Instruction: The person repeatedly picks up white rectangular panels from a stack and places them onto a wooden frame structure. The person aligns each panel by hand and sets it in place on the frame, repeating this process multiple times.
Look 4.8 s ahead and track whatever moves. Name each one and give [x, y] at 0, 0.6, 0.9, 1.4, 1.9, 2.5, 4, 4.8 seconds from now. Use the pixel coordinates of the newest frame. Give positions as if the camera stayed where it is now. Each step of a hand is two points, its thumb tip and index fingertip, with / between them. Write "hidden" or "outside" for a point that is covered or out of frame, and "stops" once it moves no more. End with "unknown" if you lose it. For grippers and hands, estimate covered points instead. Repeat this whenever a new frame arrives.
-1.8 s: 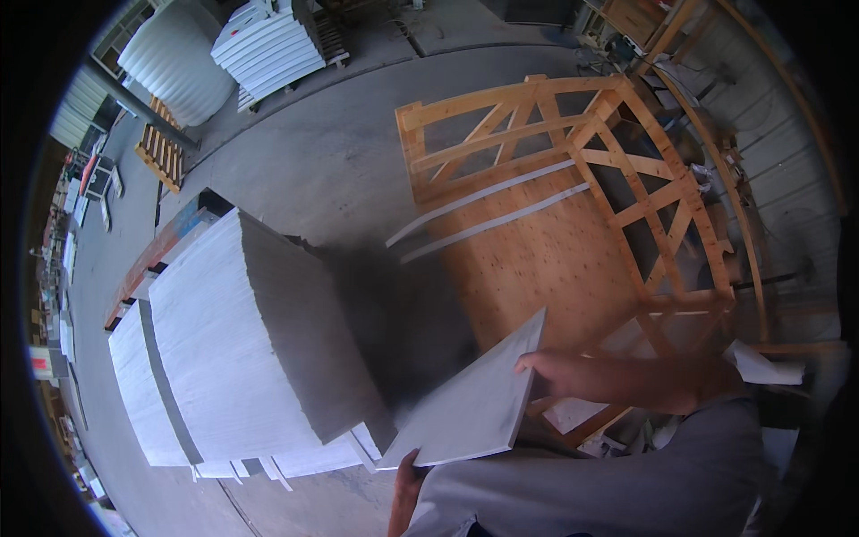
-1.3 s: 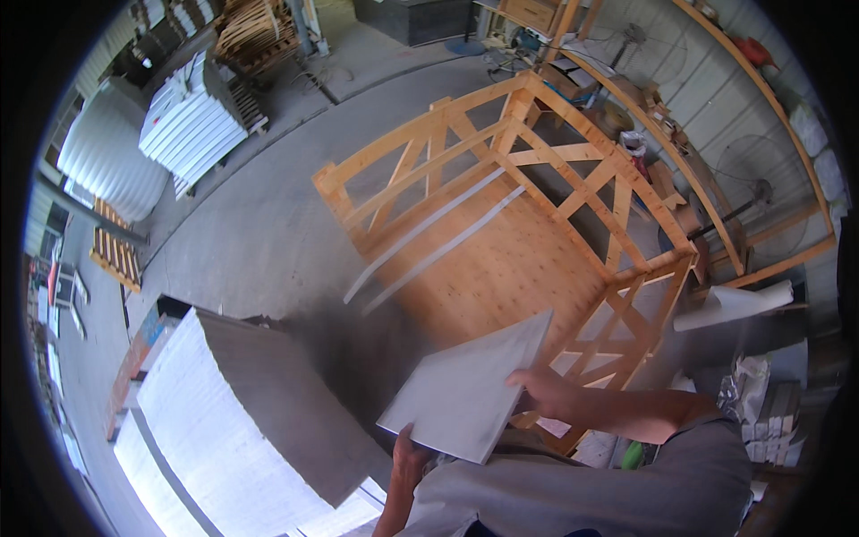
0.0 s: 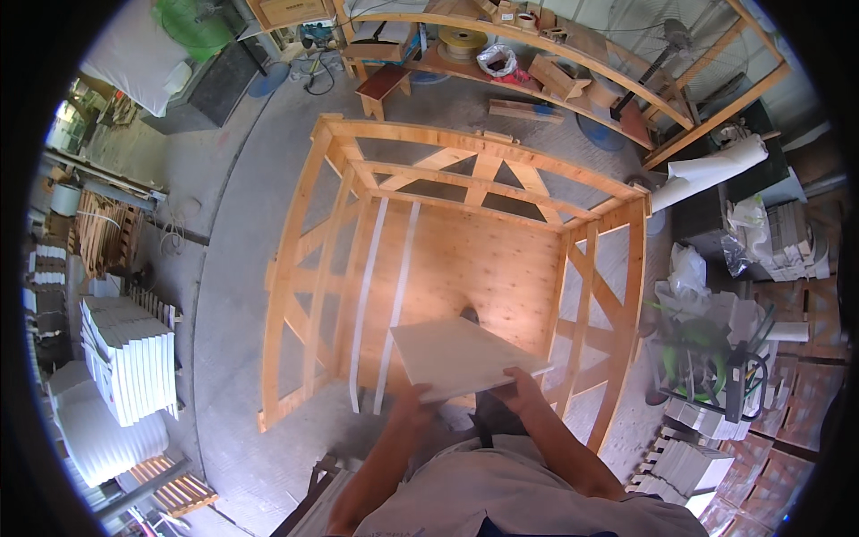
white rectangular stone panel: [463, 356] [441, 283] [410, 241] [393, 206] [381, 186] [381, 182] [386, 168] [386, 168]
left hand: [431, 396]/[428, 380] [391, 303]/[398, 303] [363, 255]/[370, 257] [374, 213]/[375, 215] [357, 179]/[359, 183] [362, 175]/[363, 179] [383, 180]/[384, 182] [387, 343]/[390, 340]
right hand: [507, 370]/[501, 365] [473, 305]/[468, 299] [417, 267]/[430, 260] [406, 206]/[406, 206] [394, 187]/[395, 190] [397, 177]/[395, 181] [417, 215]/[420, 215] [438, 208]/[441, 211]

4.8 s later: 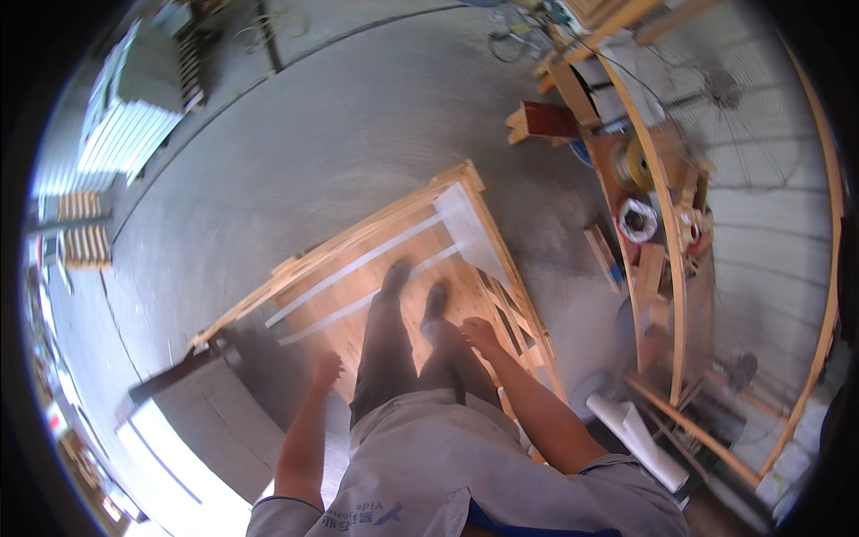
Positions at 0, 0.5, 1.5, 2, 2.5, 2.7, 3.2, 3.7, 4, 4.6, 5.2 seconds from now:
left hand: [334, 358]/[337, 355] [364, 424]/[369, 421] [343, 465]/[347, 459] [326, 462]/[329, 455] [307, 452]/[310, 448] [295, 445]/[298, 441] [283, 454]/[287, 450] [264, 464]/[271, 460] [274, 471]/[278, 466] [281, 500]/[286, 495] [240, 495]/[244, 488]
right hand: [460, 329]/[460, 326] [482, 339]/[484, 343] [352, 369]/[357, 372] [375, 358]/[380, 361] [392, 390]/[394, 392] [392, 382]/[392, 384] [348, 371]/[351, 374] [306, 404]/[311, 403] [283, 407]/[284, 404] [249, 435]/[251, 430] [265, 481]/[267, 476]

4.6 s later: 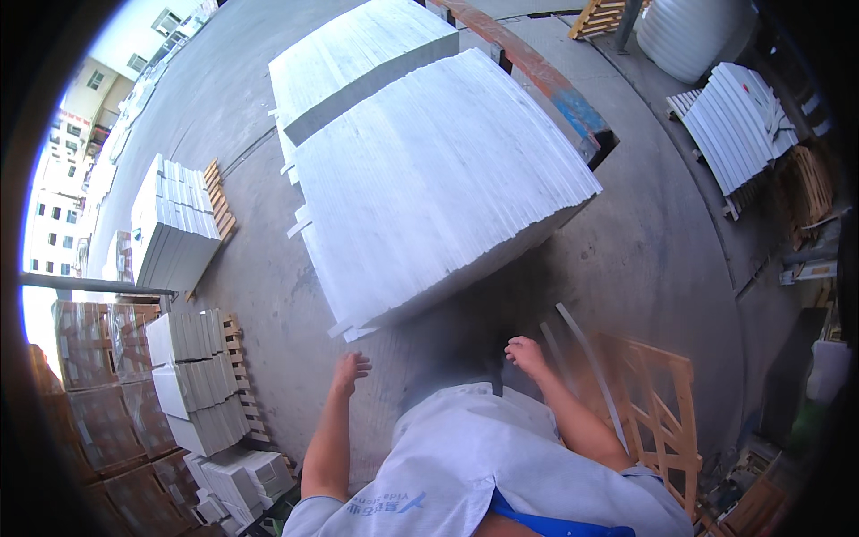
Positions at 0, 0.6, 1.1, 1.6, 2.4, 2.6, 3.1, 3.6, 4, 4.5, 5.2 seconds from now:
white rectangular stone panel: hidden [334, 245] [335, 242] [330, 242] [330, 238] [329, 240] [320, 251] [330, 244] [322, 246] [333, 295] [425, 382]
left hand: [358, 351]/[363, 353] [337, 250]/[346, 254] [341, 249]/[347, 252] [334, 247]/[345, 252] [332, 256]/[340, 257] [332, 258]/[338, 258] [316, 265]/[328, 270] [320, 216]/[316, 224] [317, 220]/[314, 220] [310, 266]/[310, 260] [353, 345]/[353, 323]
right hand: [510, 349]/[509, 345] [410, 346]/[413, 344] [384, 349]/[388, 347] [382, 352]/[385, 350] [362, 333]/[362, 343] [364, 330]/[364, 342] [364, 333]/[357, 343] [373, 325]/[366, 328] [351, 337]/[358, 322] [381, 380]/[385, 367] [481, 424]/[478, 414]

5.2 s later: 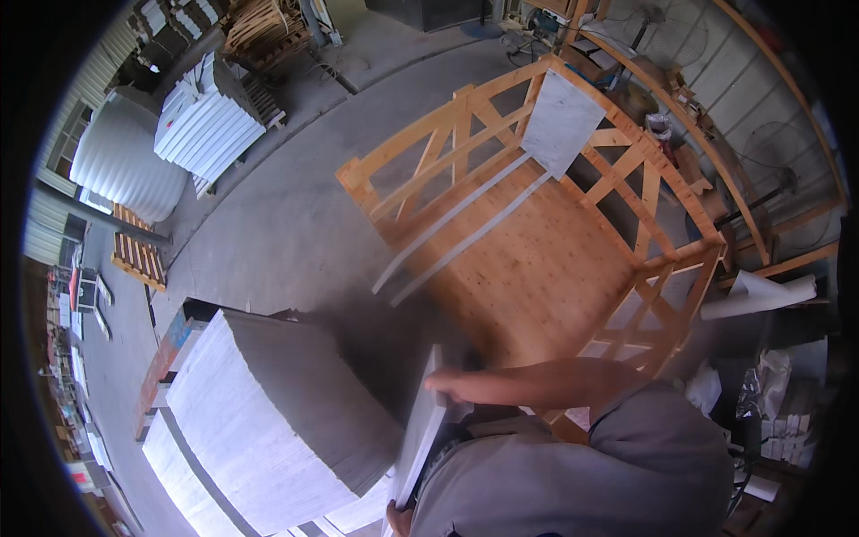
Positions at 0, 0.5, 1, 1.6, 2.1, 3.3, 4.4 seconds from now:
white rectangular stone panel: [560, 124] [560, 124] [560, 124] [560, 124] [560, 124] [560, 124] [533, 141]
white rectangular stone panel: [419, 436] [416, 381] [435, 313] [474, 230] [549, 188] [579, 183] [581, 177]
left hand: [410, 497]/[394, 496] [402, 454]/[395, 455] [392, 389]/[399, 396] [414, 275]/[413, 276] [491, 201]/[491, 208] [516, 176]/[516, 183] [536, 145]/[534, 151]
right hand: [428, 389]/[424, 390] [415, 328]/[414, 333] [443, 249]/[443, 257] [529, 204]/[527, 212] [598, 173]/[594, 180] [616, 181]/[614, 184] [603, 191]/[601, 197]

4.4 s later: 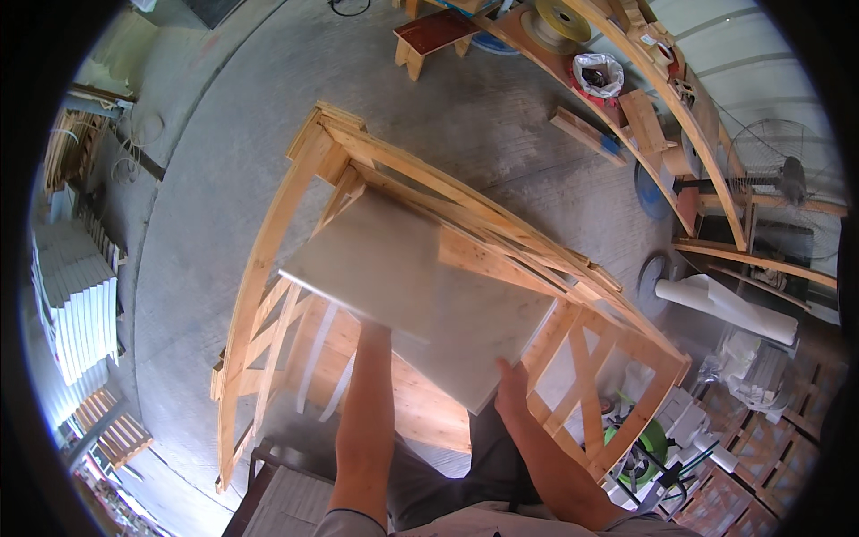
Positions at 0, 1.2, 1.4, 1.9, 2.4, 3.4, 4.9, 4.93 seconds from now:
white rectangular stone panel: [372, 262] [409, 201] [409, 201] [396, 235] [419, 199] [405, 209] [432, 209] [434, 208]
white rectangular stone panel: [463, 326] [427, 338] [423, 338] [415, 339] [407, 320] [400, 288] [413, 213] [415, 212]
left hand: [378, 271]/[380, 269] [403, 397]/[403, 400] [402, 397]/[399, 399] [384, 243]/[385, 224] [403, 212]/[400, 192] [359, 347]/[362, 342] [396, 181]/[366, 181] [397, 181]/[365, 181]
right hand: [501, 361]/[499, 355] [444, 396]/[445, 395] [438, 382]/[441, 385] [426, 353]/[434, 350] [407, 359]/[411, 361] [428, 311]/[429, 301] [483, 312]/[475, 312] [486, 309]/[479, 309]

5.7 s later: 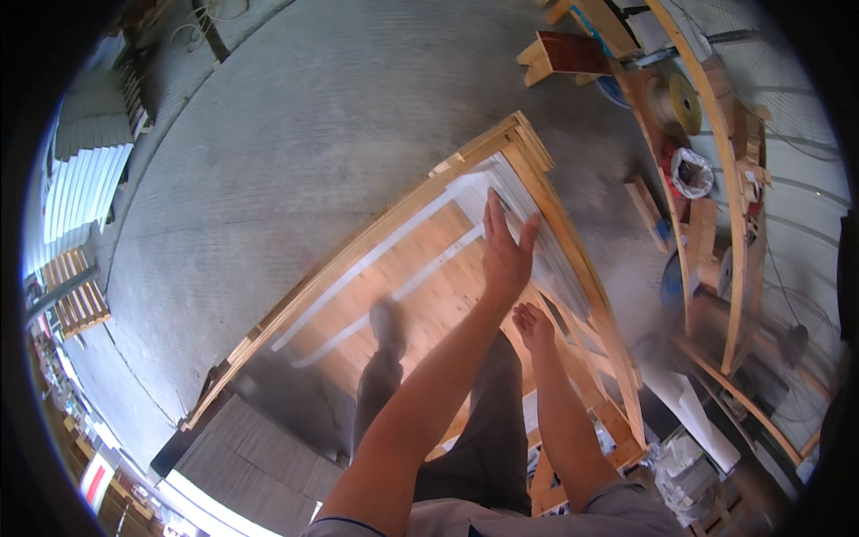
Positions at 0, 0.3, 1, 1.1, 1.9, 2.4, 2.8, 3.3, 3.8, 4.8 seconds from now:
white rectangular stone panel: [540, 235] [526, 214] [550, 224] [549, 224] [517, 232] [499, 239] [477, 239] [500, 234] [481, 235] [525, 234]
white rectangular stone panel: [521, 239] [509, 215] [518, 216] [519, 215] [525, 237] [512, 246] [492, 248] [490, 245] [489, 242] [524, 244]
left hand: [537, 219]/[491, 195] [537, 225]/[491, 197] [554, 222]/[492, 193] [553, 222]/[491, 194] [507, 204]/[479, 184] [486, 166]/[469, 164] [475, 171]/[448, 167] [488, 170]/[458, 169] [464, 168]/[437, 166] [512, 204]/[498, 201]
right hand: [533, 304]/[526, 302] [524, 280]/[517, 277] [518, 297]/[510, 295] [517, 297]/[509, 295] [492, 322]/[486, 321] [552, 316]/[538, 314] [551, 286]/[540, 284] [577, 355]/[568, 349] [603, 307]/[598, 306] [611, 296]/[606, 300]

